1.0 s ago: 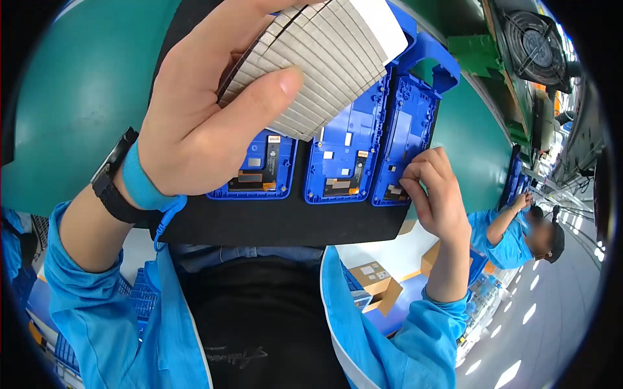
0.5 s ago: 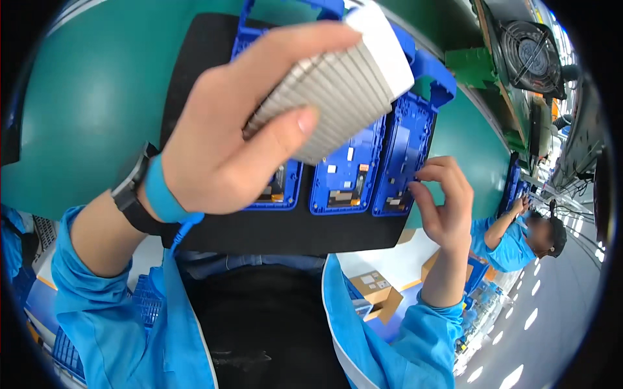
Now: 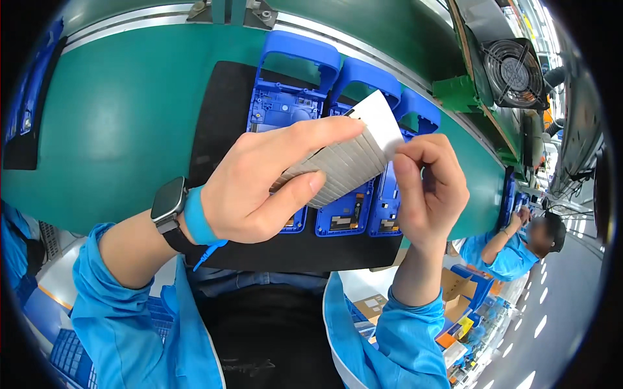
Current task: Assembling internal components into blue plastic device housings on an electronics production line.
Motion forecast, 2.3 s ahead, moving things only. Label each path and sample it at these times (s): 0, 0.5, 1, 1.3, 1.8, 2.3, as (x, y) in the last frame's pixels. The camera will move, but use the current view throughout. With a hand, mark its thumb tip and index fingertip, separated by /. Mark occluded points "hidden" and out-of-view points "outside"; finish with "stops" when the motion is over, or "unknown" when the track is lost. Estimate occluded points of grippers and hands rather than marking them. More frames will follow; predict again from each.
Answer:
white backing sheet of gray foam pads: (343, 156) (336, 158) (306, 93) (310, 102) (311, 109) (309, 113)
left hand: (310, 177)/(355, 124) (324, 180)/(352, 117) (287, 97)/(284, 30) (288, 102)/(286, 37) (292, 121)/(294, 52) (303, 131)/(314, 55)
right hand: (397, 157)/(399, 153) (381, 160)/(390, 156) (355, 197)/(354, 195) (351, 198)/(351, 194) (348, 199)/(348, 194) (363, 209)/(364, 204)

